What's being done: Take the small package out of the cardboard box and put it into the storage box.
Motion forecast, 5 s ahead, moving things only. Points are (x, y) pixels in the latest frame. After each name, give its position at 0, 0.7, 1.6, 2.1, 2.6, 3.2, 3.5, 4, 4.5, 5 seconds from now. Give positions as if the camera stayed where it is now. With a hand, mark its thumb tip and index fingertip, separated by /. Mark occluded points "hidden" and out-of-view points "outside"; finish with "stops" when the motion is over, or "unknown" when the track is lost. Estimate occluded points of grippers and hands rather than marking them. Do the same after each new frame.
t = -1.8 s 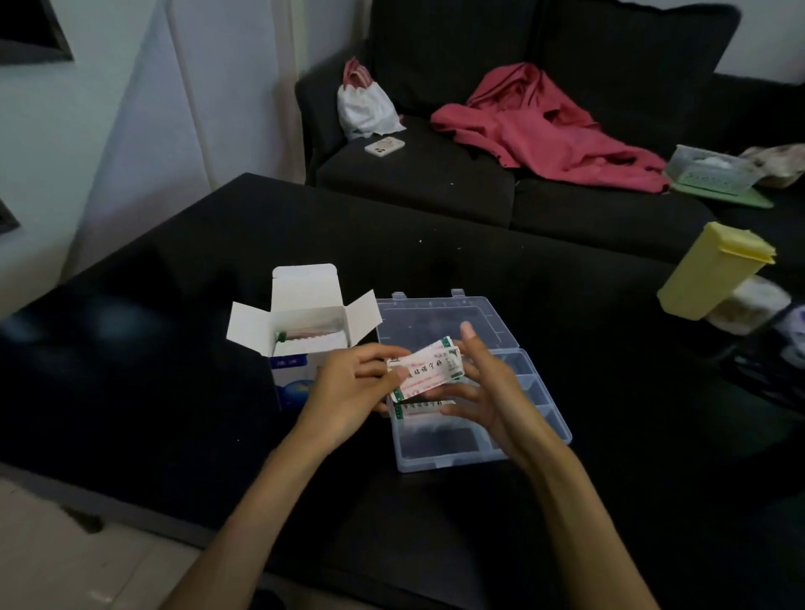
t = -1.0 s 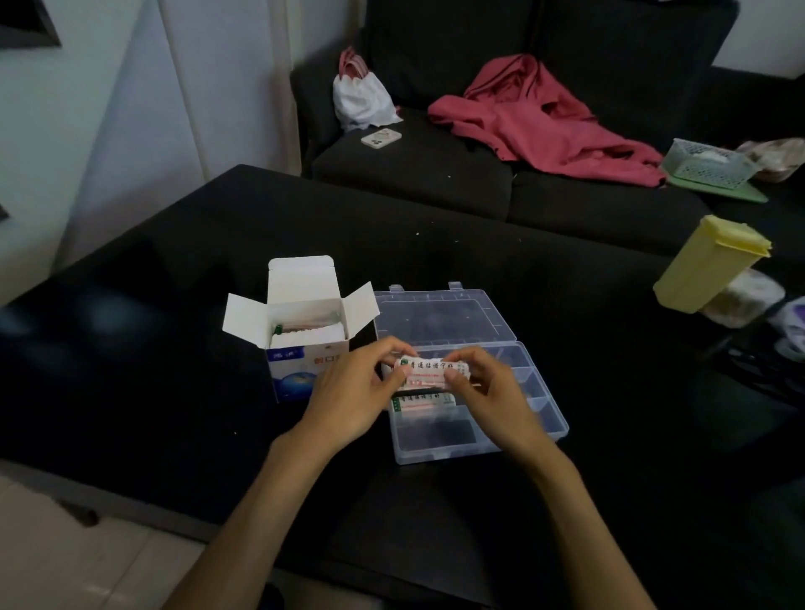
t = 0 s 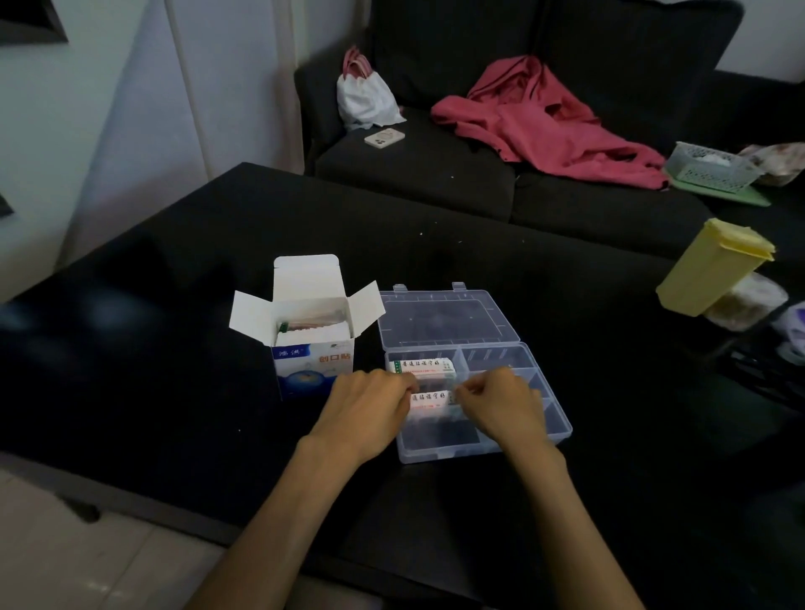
open white and blue cardboard box: (311, 337) (311, 337) (324, 346) (312, 335) (297, 327) (310, 328) stops
thick bunch of wrapped bandages: hidden hidden hidden (310, 308) (355, 269) (424, 371) (420, 367) (428, 372) (421, 373) (422, 376)
left hand: (415, 380)/(424, 376) (408, 368)/(423, 357) (266, 327)/(271, 338) (252, 310)/(262, 322) (237, 265)/(252, 328) (413, 370)/(415, 349) (414, 358)/(414, 345) (429, 362)/(421, 336) (422, 371)/(417, 339) (417, 376)/(418, 351)
right hand: (456, 381)/(458, 404) (455, 376)/(463, 381) (328, 350)/(326, 327) (317, 317)/(309, 292) (363, 290)/(363, 266) (420, 387)/(417, 356) (432, 377)/(429, 346) (450, 353)/(441, 360) (442, 372)/(438, 362) (440, 365)/(429, 368)

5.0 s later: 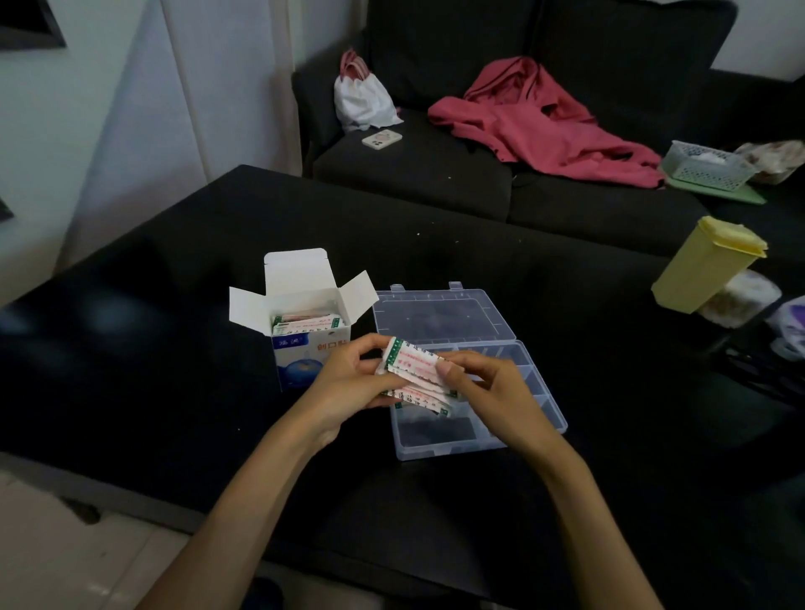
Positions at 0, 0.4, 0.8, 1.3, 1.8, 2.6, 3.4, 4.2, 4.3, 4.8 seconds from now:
thick bunch of wrapped bandages: (418, 374) (419, 372) (422, 367) (372, 367) (383, 358) (417, 373) (395, 381) (373, 377) (369, 373) (369, 371)
left hand: (413, 374)/(414, 349) (414, 368)/(410, 335) (417, 365)/(415, 337) (361, 374)/(357, 330) (372, 364)/(362, 325) (412, 375)/(413, 344) (396, 362)/(397, 343) (366, 358)/(366, 348) stops
right hand: (436, 363)/(425, 366) (436, 368)/(433, 355) (438, 357)/(439, 356) (473, 406)/(477, 401) (445, 418)/(435, 413) (434, 370)/(428, 376) (457, 354)/(454, 341) (484, 379)/(465, 367) (472, 400)/(447, 392) (438, 410)/(430, 405)

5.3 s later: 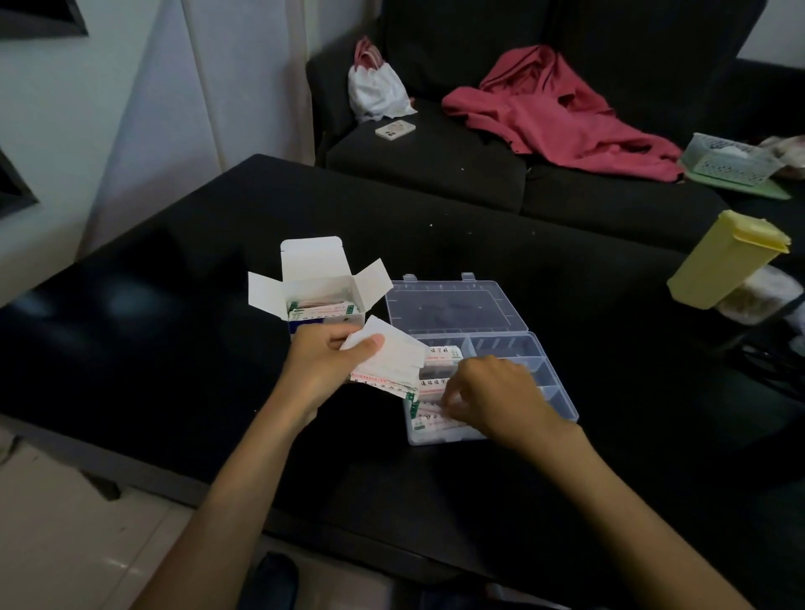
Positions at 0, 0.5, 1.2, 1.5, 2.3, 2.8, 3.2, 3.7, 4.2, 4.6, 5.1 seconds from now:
thick bunch of wrapped bandages: (386, 357) (384, 355) (410, 363) (434, 361) (423, 367) (423, 351) (423, 343) (401, 350) (376, 344) stops
left hand: (379, 339)/(382, 330) (373, 338)/(374, 326) (405, 345)/(404, 334) (430, 361)/(429, 332) (429, 350)/(425, 328) (416, 341)/(425, 333) (425, 334)/(428, 334) (412, 332)/(407, 331) (386, 324)/(378, 315) stops
right hand: (434, 391)/(431, 387) (457, 385)/(452, 385) (438, 345)/(436, 350) (450, 350)/(444, 353) (434, 369)/(431, 360) (441, 356)/(442, 350) (445, 348)/(437, 349) (459, 344)/(450, 343) (477, 425)/(446, 393) (470, 430)/(446, 417) (492, 415)/(452, 420)

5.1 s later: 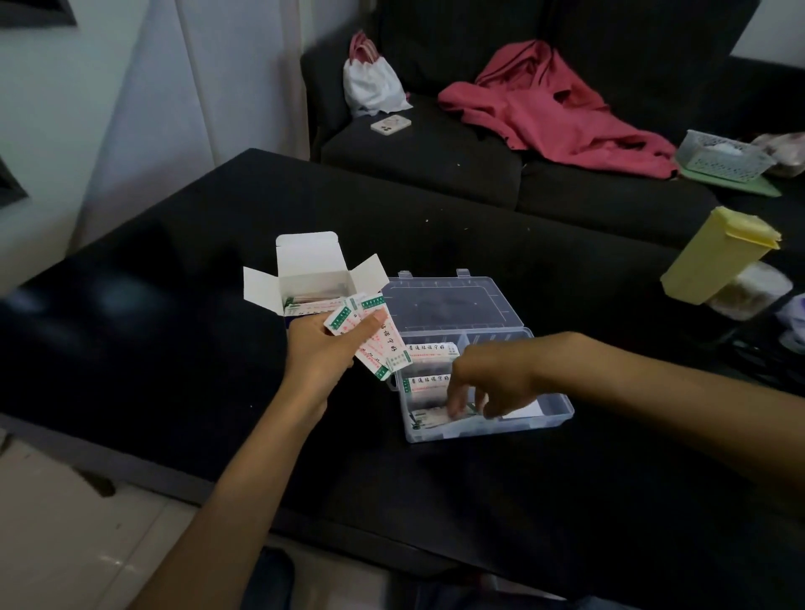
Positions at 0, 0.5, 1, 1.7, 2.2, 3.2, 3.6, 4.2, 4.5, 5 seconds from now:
thick bunch of wrapped bandages: (371, 336) (371, 336) (379, 340) (375, 337) (381, 342) (425, 340) (430, 337) (424, 346) (437, 344) (440, 357)
left hand: (380, 315)/(375, 309) (381, 314)/(375, 309) (389, 317)/(385, 313) (384, 314)/(381, 309) (388, 321)/(382, 315) (429, 340)/(426, 328) (417, 341)/(419, 334) (428, 328)/(434, 343) (412, 315)/(427, 331) (423, 330)/(415, 336)
right hand: (487, 409)/(448, 414) (463, 406)/(446, 408) (434, 403)/(430, 377) (438, 387)/(436, 379) (450, 397)/(435, 410) (437, 345)/(431, 344) (453, 341)/(446, 343) (426, 358)/(419, 357) (440, 355)/(431, 352) (447, 366)/(432, 359)

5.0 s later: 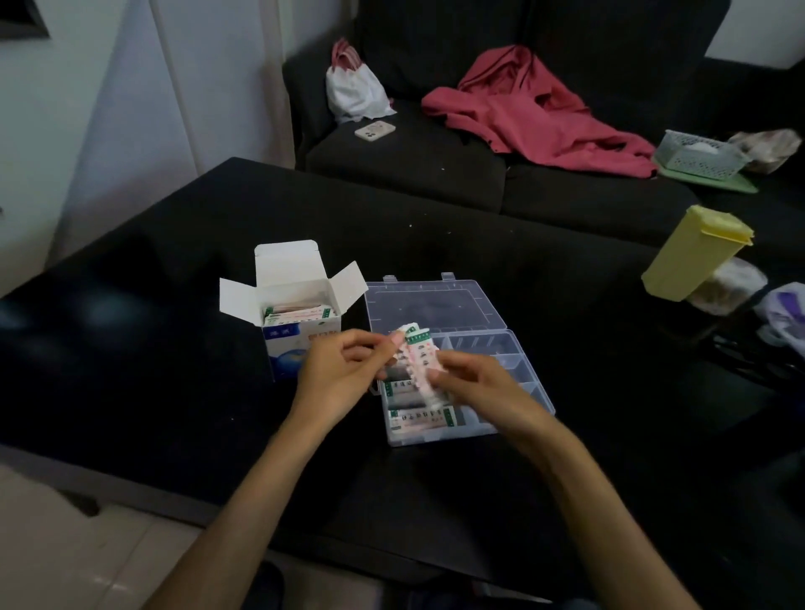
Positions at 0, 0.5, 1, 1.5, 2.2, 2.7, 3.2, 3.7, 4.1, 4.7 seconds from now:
open white and blue cardboard box: (298, 318) (298, 318) (298, 318) (298, 318) (298, 318) (298, 318) (298, 318) (295, 322) (330, 338) (320, 346)
thick bunch of wrapped bandages: (419, 363) (411, 417) stops
left hand: (402, 336)/(395, 343) (406, 407)/(404, 388) (413, 422)/(406, 386) (426, 408)/(411, 394) (397, 398)/(397, 398) (397, 400)/(399, 400) (388, 377)/(389, 375) (257, 311)/(252, 293) (290, 327)/(286, 315) (269, 304)/(280, 323)
right hand: (427, 372)/(412, 365) (424, 417)/(418, 402) (421, 406)/(411, 393) (443, 388)/(437, 381) (455, 408)/(454, 419) (436, 410)/(434, 406) (444, 394)/(451, 394) (316, 310)/(308, 302) (325, 335)/(331, 326) (323, 351)/(324, 332)

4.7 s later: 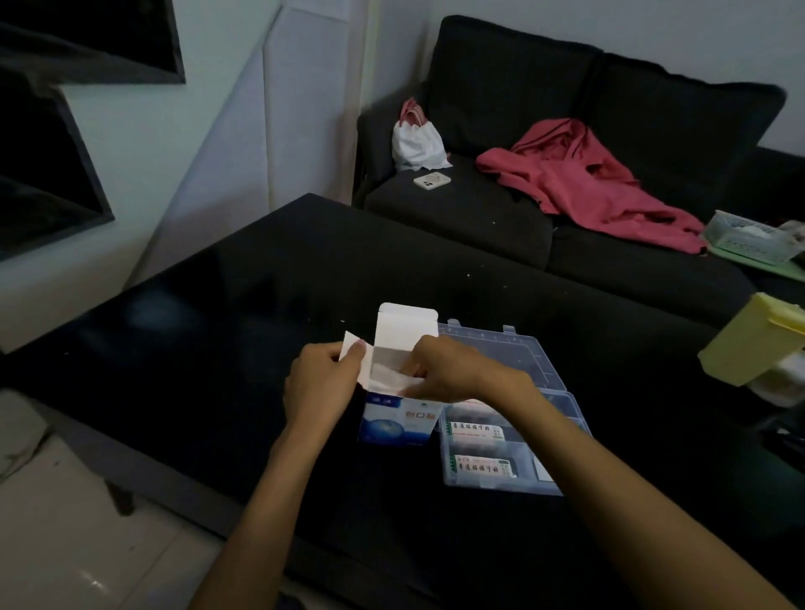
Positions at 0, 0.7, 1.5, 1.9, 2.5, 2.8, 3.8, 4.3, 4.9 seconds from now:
open white and blue cardboard box: (401, 385) (394, 370) (390, 353) stops
fanned bunch of wrapped bandages: (398, 375) (391, 353) (503, 365) (500, 393) (473, 418) (488, 412) (496, 395) (497, 408) (461, 375)
left hand: (361, 340)/(371, 359) (354, 356)/(362, 343) (417, 338)/(441, 367) (461, 363)/(483, 408) (468, 423)/(480, 405) (481, 409)/(492, 385) (478, 390)/(487, 378) (482, 394)/(496, 390) (443, 362)/(460, 355)
right hand: (401, 390)/(399, 372) (397, 357)/(396, 356) (503, 372)/(498, 368) (513, 404)/(500, 393) (501, 427)/(473, 400) (501, 406)/(497, 380) (527, 391)/(527, 386) (518, 404)/(521, 401) (478, 452)/(486, 451)

